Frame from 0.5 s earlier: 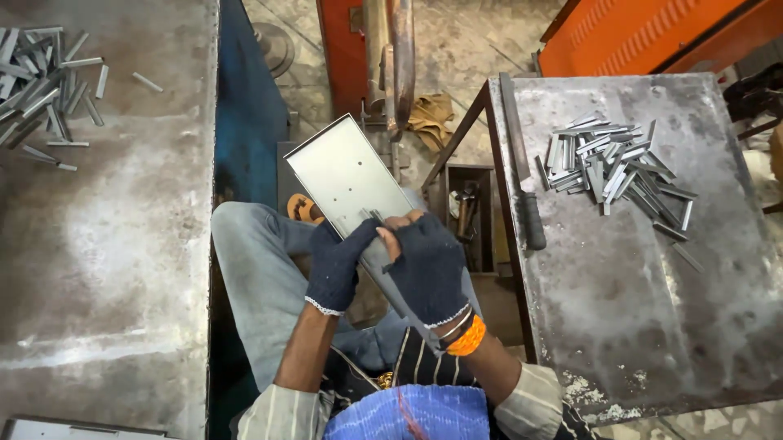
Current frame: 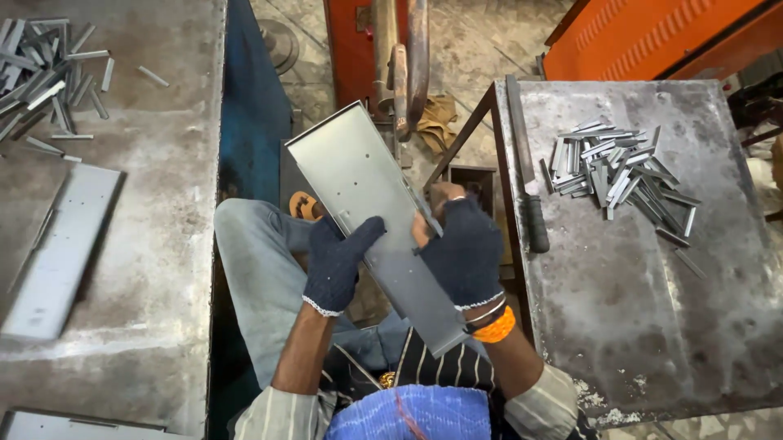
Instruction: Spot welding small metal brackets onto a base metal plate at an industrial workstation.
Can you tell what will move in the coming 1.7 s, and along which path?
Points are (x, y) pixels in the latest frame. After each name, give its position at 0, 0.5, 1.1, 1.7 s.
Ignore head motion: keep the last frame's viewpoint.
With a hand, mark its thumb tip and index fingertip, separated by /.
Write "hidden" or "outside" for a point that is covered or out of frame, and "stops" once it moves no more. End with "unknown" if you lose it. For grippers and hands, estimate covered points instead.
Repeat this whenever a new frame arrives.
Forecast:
long grey metal base plate: (377, 230) (381, 215) (392, 204) (398, 194)
small narrow metal bracket: (425, 210) (422, 186) (427, 159) (433, 142)
left hand: (376, 225)/(375, 215) (382, 218)/(367, 190) (379, 177)/(371, 151) (388, 168)/(383, 141)
right hand: (419, 216)/(436, 191) (419, 206)/(424, 170) (420, 177)/(434, 183) (431, 166)/(445, 177)

